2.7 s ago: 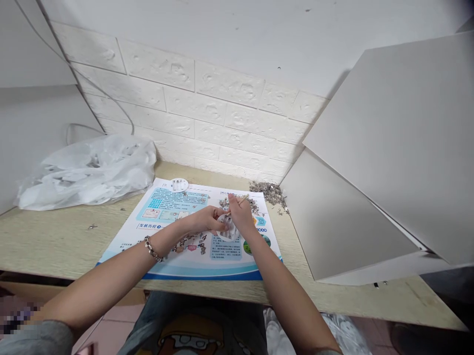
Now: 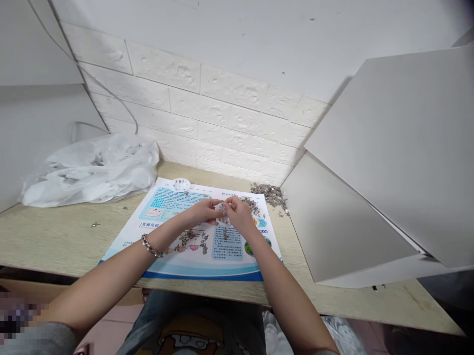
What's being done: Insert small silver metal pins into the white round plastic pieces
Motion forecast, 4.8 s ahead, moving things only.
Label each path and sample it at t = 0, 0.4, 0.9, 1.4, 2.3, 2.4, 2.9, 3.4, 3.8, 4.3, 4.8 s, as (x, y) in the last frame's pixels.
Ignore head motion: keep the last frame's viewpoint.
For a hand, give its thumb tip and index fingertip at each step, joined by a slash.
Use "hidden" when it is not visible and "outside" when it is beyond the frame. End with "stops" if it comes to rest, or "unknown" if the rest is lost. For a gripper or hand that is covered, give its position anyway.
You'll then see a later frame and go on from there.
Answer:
white round plastic piece: (223, 214) (223, 214) (223, 212) (229, 214) (229, 220) (229, 220) (229, 220) (230, 221) (228, 218) (223, 217) (232, 218)
thin stick tool: hidden hidden hidden hidden (249, 206) (249, 206) (249, 206) (249, 206) (247, 204) (239, 209) (234, 206)
left hand: (228, 214)/(232, 206) (228, 215)/(233, 207) (230, 214)/(232, 207) (230, 218)/(234, 206) (235, 224)/(241, 212) (235, 224)/(241, 212) (235, 224)/(240, 209) (234, 225)/(241, 211) (233, 224)/(239, 215) (226, 223)/(231, 221) (236, 219)/(237, 220)
right hand: (227, 206)/(226, 208) (227, 206)/(225, 209) (225, 206)/(224, 208) (233, 194)/(227, 207) (236, 198)/(243, 213) (236, 198)/(242, 212) (238, 196)/(242, 212) (237, 196)/(242, 213) (235, 196)/(239, 212) (229, 198)/(234, 213) (247, 190)/(237, 207)

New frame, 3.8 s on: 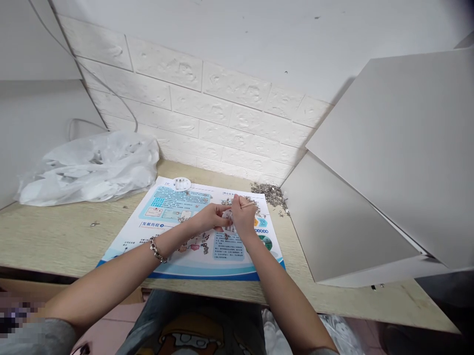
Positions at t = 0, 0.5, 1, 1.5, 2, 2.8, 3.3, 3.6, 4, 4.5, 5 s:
white round plastic piece: (229, 218) (224, 217) (233, 218) (233, 219) (227, 216) (227, 203) (226, 199) (226, 199) (215, 188) (217, 205) (217, 207)
thin stick tool: (248, 204) (240, 209) (235, 206) (239, 204) (242, 201) hidden hidden hidden hidden hidden hidden
left hand: (234, 224)/(240, 214) (227, 223)/(232, 221) (237, 219)/(238, 220) (237, 219)/(237, 219) (231, 221)/(238, 216) (226, 203)/(222, 192) (223, 206)/(226, 205) (224, 207)/(223, 211) (218, 195)/(215, 196) (219, 202)/(221, 201) (220, 203)/(222, 203)
right hand: (236, 196)/(240, 212) (230, 198)/(235, 212) (249, 190)/(239, 206) (238, 193)/(237, 210) (232, 195)/(233, 207) (235, 195)/(236, 192) (236, 202)/(234, 199) (230, 206)/(233, 212) (230, 199)/(229, 206) (225, 207)/(225, 217) (225, 207)/(228, 217)

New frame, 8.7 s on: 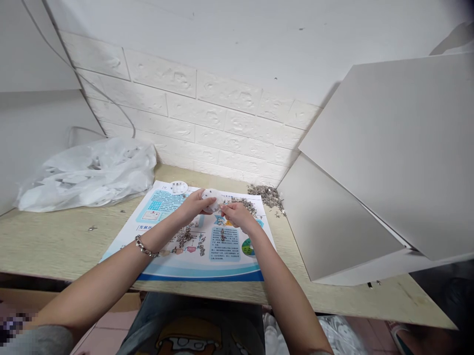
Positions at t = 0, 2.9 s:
left hand: (218, 200)/(215, 199) (162, 217)/(170, 208)
right hand: (220, 206)/(222, 216) (224, 202)/(221, 204)

